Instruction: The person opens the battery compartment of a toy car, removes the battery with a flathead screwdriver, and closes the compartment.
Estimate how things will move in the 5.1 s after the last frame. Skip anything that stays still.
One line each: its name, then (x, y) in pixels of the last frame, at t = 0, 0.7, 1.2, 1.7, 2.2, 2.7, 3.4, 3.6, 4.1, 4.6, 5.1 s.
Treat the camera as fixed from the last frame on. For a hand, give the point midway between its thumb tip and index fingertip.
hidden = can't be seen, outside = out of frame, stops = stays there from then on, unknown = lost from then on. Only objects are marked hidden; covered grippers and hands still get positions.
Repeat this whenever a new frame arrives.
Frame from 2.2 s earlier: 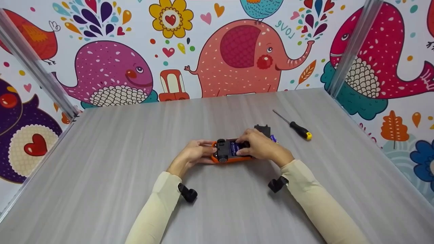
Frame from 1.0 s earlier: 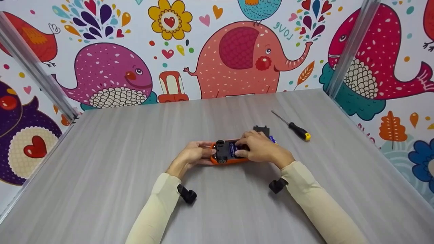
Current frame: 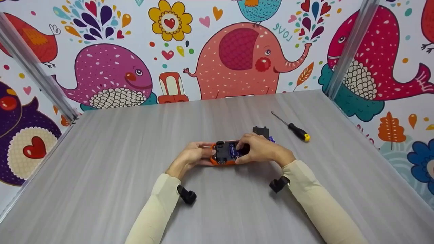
purple battery: (237, 151) (238, 147) (242, 137) (256, 126) (267, 126) (279, 128) (281, 133) (281, 134) (280, 137) (280, 140) (280, 141)
right hand: (236, 160) (236, 150) (243, 134) (257, 120) (266, 119) (276, 124) (279, 132) (278, 133) (278, 136) (277, 138) (277, 140)

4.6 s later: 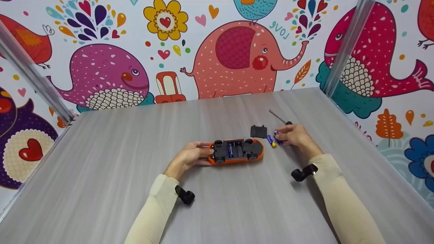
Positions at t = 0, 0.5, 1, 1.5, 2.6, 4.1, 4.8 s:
right hand: (275, 137) (275, 138) (272, 133) (259, 132) (234, 143) (229, 151) (228, 152)

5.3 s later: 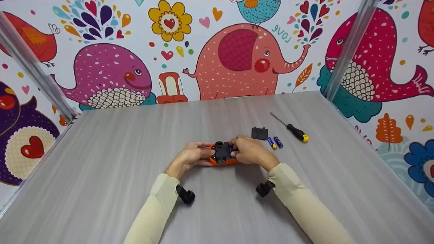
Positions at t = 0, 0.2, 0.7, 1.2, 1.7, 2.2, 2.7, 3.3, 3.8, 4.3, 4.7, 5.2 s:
purple battery: (231, 149) (231, 149) (231, 149) (231, 149) (231, 150) (231, 150) (230, 149) (230, 148) (232, 145) (238, 141) (242, 134) (256, 122)
right hand: (229, 153) (229, 153) (229, 154) (229, 152) (229, 156) (229, 154) (227, 153) (230, 154) (234, 149) (242, 143) (247, 133) (261, 118)

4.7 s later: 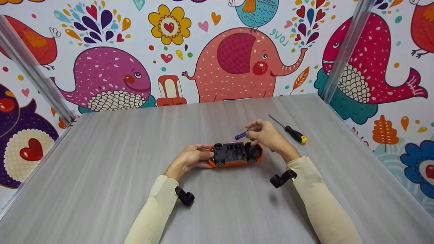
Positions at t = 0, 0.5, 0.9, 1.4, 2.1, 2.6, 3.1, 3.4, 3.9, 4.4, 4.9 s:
purple battery: (241, 136) (255, 124) (268, 121) (279, 122) (283, 128) (284, 132) (284, 141) (285, 143) (283, 143) stops
right hand: (246, 134) (259, 120) (269, 116) (280, 117) (283, 122) (283, 127) (280, 136) (280, 139) (280, 139) (281, 137) (276, 132)

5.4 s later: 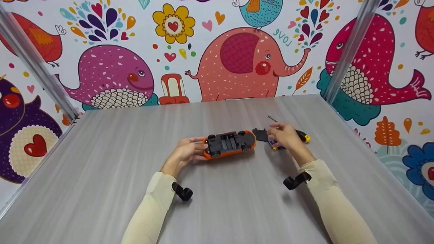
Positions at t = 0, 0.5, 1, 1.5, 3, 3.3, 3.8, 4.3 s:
orange toy car: (229, 144) (229, 133) (234, 133) (236, 134) (236, 141) (234, 144) stops
left hand: (207, 145) (207, 140) (212, 141) (214, 143) (224, 143) stops
right hand: (269, 131) (257, 132) (247, 138) (248, 137) (248, 132) (245, 134) stops

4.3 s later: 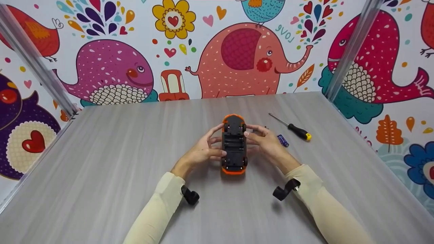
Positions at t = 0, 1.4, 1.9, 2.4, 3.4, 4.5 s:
right hand: (244, 132) (240, 139) (250, 128) (255, 120) (258, 121) (265, 128)

